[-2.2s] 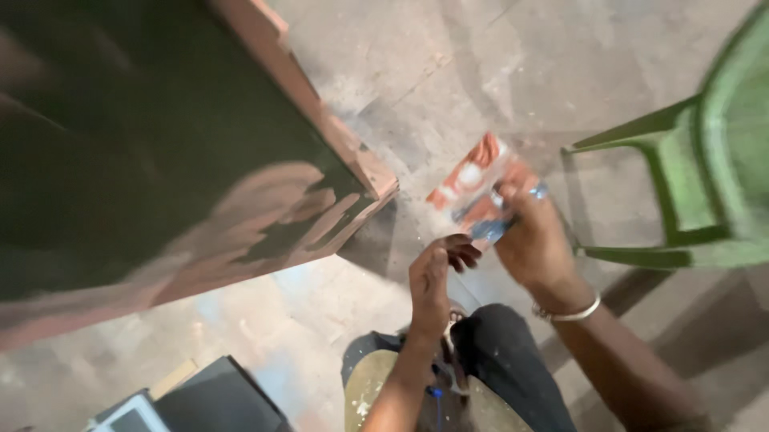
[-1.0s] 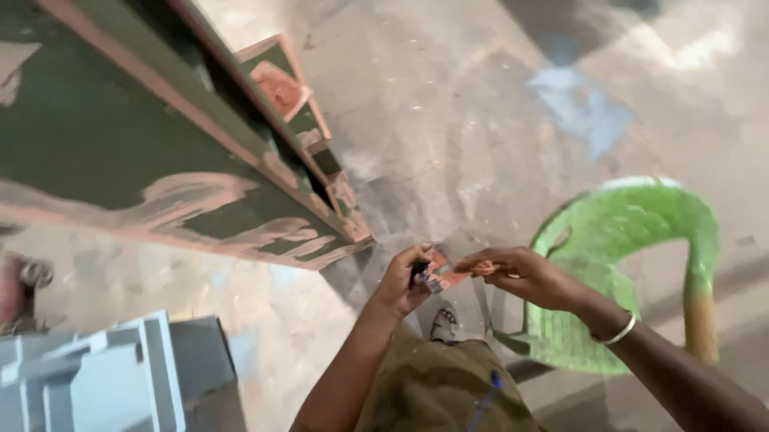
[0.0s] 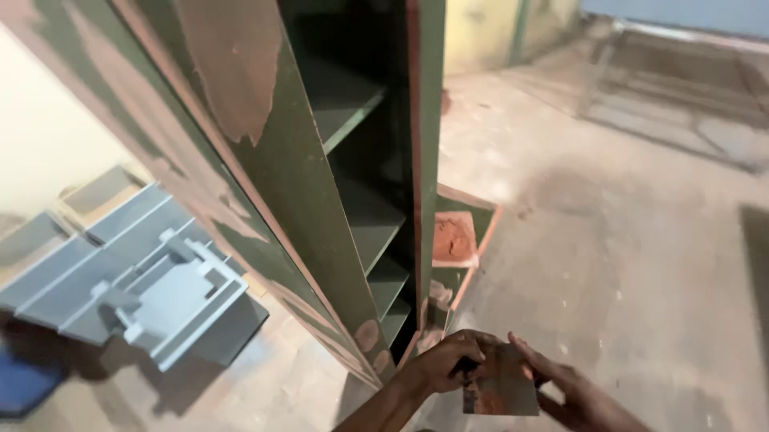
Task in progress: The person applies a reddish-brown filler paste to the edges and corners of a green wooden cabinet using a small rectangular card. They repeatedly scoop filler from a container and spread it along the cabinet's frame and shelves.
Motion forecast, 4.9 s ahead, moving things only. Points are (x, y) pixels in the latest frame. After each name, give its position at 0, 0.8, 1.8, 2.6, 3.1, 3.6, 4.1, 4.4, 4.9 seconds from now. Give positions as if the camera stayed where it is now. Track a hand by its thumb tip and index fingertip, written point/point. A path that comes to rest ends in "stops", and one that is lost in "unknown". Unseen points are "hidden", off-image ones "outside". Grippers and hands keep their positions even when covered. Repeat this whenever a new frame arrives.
rectangular metal card smeared with reddish filler: (500, 379) (394, 401) (249, 283) (124, 223) (126, 232) (156, 212) (110, 201) (106, 197) (93, 182)
left hand: (480, 355)/(495, 355) (370, 378)/(378, 367) (207, 256)/(235, 225) (101, 187)/(115, 180) (113, 203)/(117, 211) (137, 185)/(144, 183) (100, 172)/(101, 176) (98, 164)/(101, 166) (80, 151)/(106, 144)
right hand: (538, 405)/(521, 342) (437, 382)/(407, 380) outside outside (72, 249)/(28, 217) outside outside outside outside

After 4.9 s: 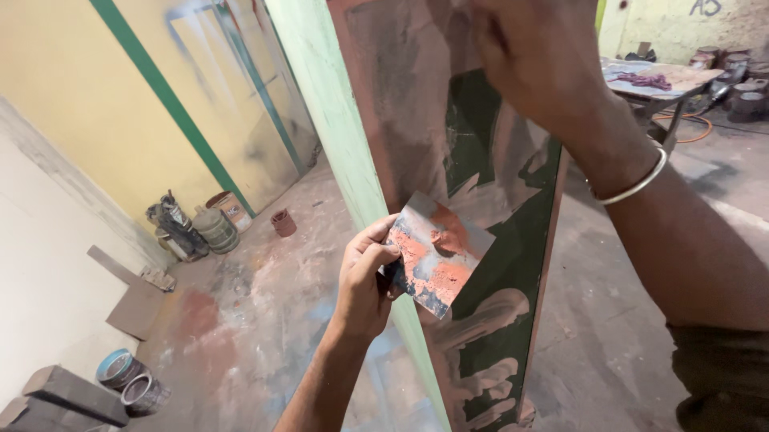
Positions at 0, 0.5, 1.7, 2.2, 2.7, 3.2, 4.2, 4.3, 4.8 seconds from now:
rectangular metal card smeared with reddish filler: (437, 253) (416, 270) (403, 350) (416, 348) (438, 347) (452, 346) (462, 421) (455, 423) (404, 405)
left hand: (394, 250)/(418, 219) (374, 269)/(401, 236) (374, 345)/(400, 325) (385, 341)/(413, 321) (409, 338)/(433, 325) (423, 338)/(428, 338) (447, 400)/(454, 405) (438, 401)/(449, 403) (387, 388)/(410, 383)
right hand: (485, 12)/(482, 8) (453, 27)/(435, 16) (448, 269)/(443, 238) (467, 275)/(444, 245) (488, 264)/(464, 232) (516, 245)/(509, 205) outside/(481, 410) outside/(471, 420) (450, 379)/(457, 356)

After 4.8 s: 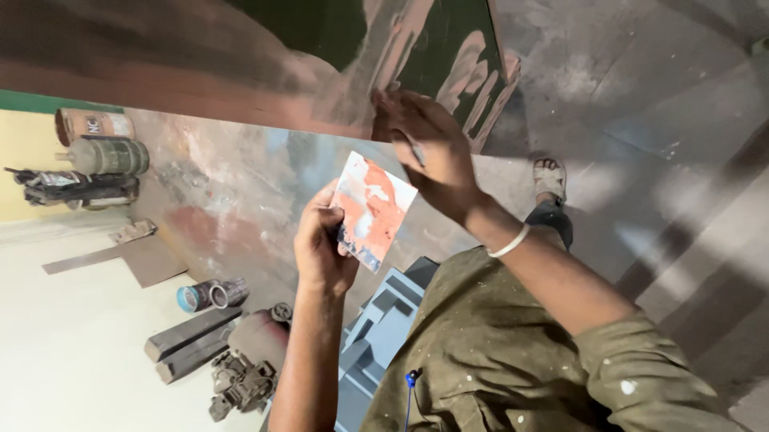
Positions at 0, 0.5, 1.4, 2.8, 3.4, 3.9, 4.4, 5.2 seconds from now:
rectangular metal card smeared with reddish filler: (371, 210) (367, 213) (412, 184) (397, 189) (443, 169) (437, 196) (445, 195) (514, 170)
left hand: (337, 213)/(362, 179) (333, 212)/(360, 179) (373, 179)/(396, 160) (363, 188)/(384, 165) (406, 165)/(421, 142) (402, 195)/(421, 173) (412, 198)/(434, 172) (490, 165)/(502, 150)
right hand: (402, 135)/(390, 102) (387, 135)/(384, 92) (467, 148)/(434, 147) (416, 67)/(402, 11) (518, 134)/(470, 141) (451, 29)/outside (446, 32)/outside (556, 147)/(519, 147)

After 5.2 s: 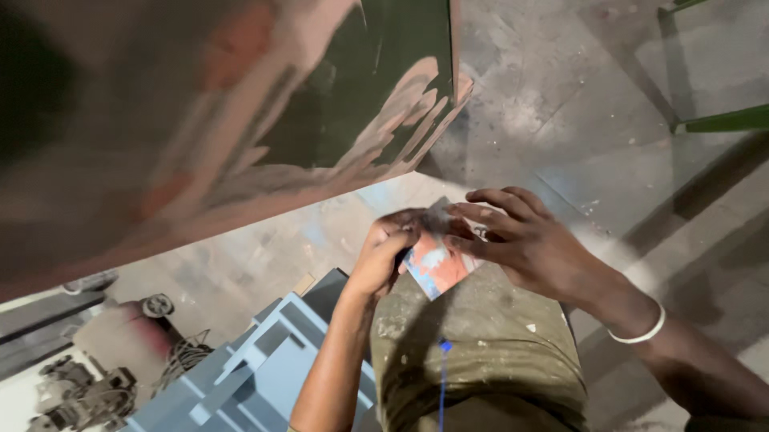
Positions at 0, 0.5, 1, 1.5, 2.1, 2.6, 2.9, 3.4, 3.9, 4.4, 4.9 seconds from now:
rectangular metal card smeared with reddish filler: (441, 250) (413, 197) (380, 209) (392, 195) (395, 183) (410, 182) (424, 182) (416, 183) (422, 181) (429, 185) (432, 174)
left hand: (413, 238)/(431, 218) (384, 199)/(394, 184) (359, 221)/(363, 195) (367, 207)/(370, 180) (372, 193)/(374, 169) (388, 184)/(394, 175) (408, 177)/(412, 176) (404, 183)/(411, 176) (406, 181)/(409, 176) (410, 180)/(417, 182) (417, 174)/(423, 177)
right hand: (495, 245)/(451, 239) (427, 166)/(414, 162) (378, 165)/(355, 171) (406, 134)/(389, 127) (419, 113)/(404, 108) (437, 136)/(413, 139) (449, 185)/(426, 182) (409, 176)/(403, 158) (399, 178)/(398, 157) (410, 158)/(411, 136) (427, 147)/(423, 129)

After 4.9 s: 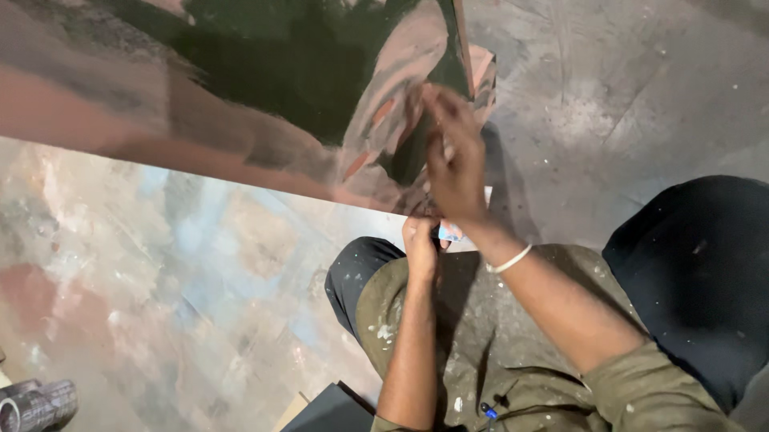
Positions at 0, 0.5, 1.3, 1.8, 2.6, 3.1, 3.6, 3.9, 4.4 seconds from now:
rectangular metal card smeared with reddish filler: (460, 214) (455, 213) (491, 127) (458, 137) (457, 119) (454, 137) (436, 119) (456, 107) (450, 123)
left hand: (433, 218)/(445, 221) (428, 214)/(438, 216) (462, 142)/(458, 107) (439, 149)/(436, 129) (437, 135)/(425, 105) (436, 148)/(437, 123) (426, 143)/(425, 136) (444, 133)/(442, 122) (441, 142)/(430, 116)
right hand: (434, 142)/(414, 92) (468, 151)/(439, 109) (435, 210)/(437, 197) (421, 225)/(425, 201) (481, 187)/(480, 157) (489, 158)/(476, 139) (461, 145)/(467, 118) (463, 148)/(472, 115) (470, 108)/(464, 112)

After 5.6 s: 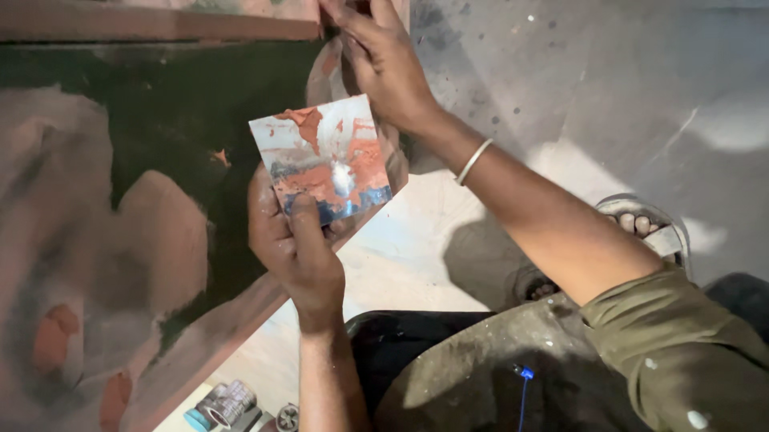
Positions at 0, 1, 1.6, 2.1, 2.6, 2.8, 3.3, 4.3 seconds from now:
rectangular metal card smeared with reddish filler: (322, 162) (350, 145) (376, 128) (375, 141) (393, 149) (384, 155) (366, 157) (373, 143)
left hand: (301, 194)/(297, 151) (324, 169)/(323, 127) (357, 160)/(342, 124) (358, 167)/(330, 124) (369, 172)/(348, 139) (366, 173)/(353, 138) (347, 175)/(336, 141) (354, 165)/(349, 132)
right hand: (359, 35)/(339, 1) (461, 116)/(434, 97) (396, 194)/(390, 169) (411, 200)/(401, 173) (438, 191)/(433, 163) (463, 155)/(452, 121) (445, 166)/(414, 162) (413, 204)/(401, 182)

